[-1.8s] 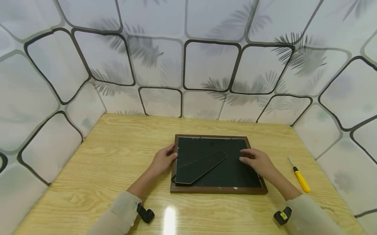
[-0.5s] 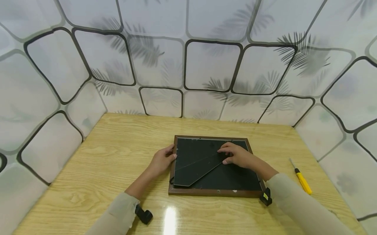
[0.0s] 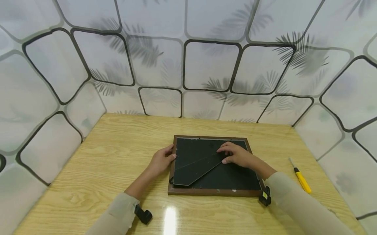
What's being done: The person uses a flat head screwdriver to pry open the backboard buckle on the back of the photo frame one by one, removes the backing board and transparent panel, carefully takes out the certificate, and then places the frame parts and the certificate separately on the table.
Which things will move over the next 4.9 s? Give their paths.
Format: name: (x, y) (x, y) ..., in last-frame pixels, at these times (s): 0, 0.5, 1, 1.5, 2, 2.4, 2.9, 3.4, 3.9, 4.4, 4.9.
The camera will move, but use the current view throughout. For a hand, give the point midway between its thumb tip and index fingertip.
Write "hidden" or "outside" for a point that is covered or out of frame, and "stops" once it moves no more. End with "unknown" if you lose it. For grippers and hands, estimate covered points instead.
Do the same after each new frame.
right hand: (219, 156) (219, 155) (218, 154) (219, 152) (221, 153) (224, 154) (235, 148) (253, 151) stops

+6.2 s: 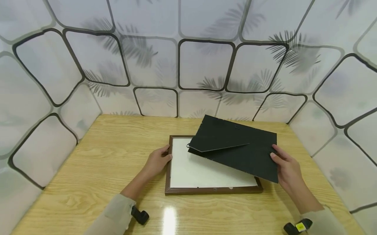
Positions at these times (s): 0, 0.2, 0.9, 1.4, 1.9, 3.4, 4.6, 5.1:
brown wooden photo frame: (210, 164) (210, 165) (206, 166) (199, 167) hidden (194, 168) (192, 168) (191, 169)
black backing board with stand: (237, 147) (244, 145) (269, 142) (274, 147) (269, 145) (258, 147) (255, 148) (255, 148)
left hand: (171, 149) (170, 149) (165, 151) (159, 153) unknown
right hand: (271, 147) (279, 149) (303, 160) (304, 163) (291, 165) (268, 170) (252, 170) (236, 180)

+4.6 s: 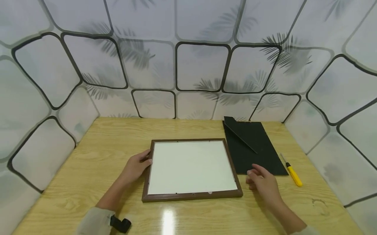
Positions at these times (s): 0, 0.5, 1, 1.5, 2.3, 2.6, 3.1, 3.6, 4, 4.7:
right hand: (249, 168) (234, 178) (222, 167) (181, 167) (162, 176) (161, 178) (161, 179) (164, 174) (162, 174) (153, 182)

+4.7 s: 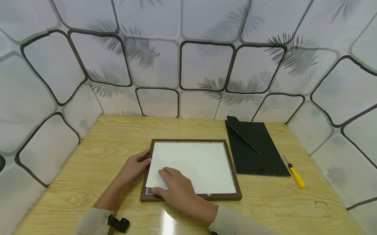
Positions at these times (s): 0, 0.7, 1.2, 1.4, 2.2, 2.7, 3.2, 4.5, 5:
white paper certificate: (190, 166) (192, 166) (198, 166) (202, 165) (212, 159) (225, 156) (242, 154) (258, 154) (258, 166)
right hand: (156, 179) (166, 166) (183, 161) (190, 160) (227, 163) (249, 162) (272, 158) (303, 152) (299, 162)

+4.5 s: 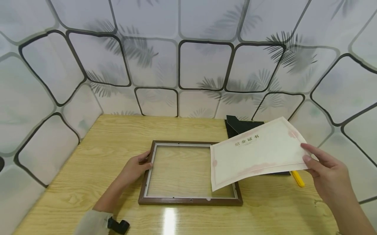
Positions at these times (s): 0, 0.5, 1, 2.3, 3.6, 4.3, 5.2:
brown wooden photo frame: (190, 172) (190, 172) (190, 172) (191, 176) (192, 181) stops
white paper certificate: (257, 153) (257, 165) (257, 167) (228, 131) (190, 133) stops
right hand: (302, 151) (299, 161) (295, 167) (263, 137) (217, 135) (218, 135) (227, 144)

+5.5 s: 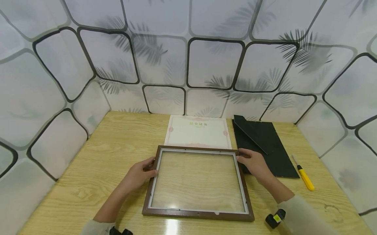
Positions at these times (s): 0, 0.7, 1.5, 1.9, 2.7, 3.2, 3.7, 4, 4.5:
right hand: (237, 153) (237, 159) (233, 162) (215, 173) (168, 212) (168, 214) (169, 211) stops

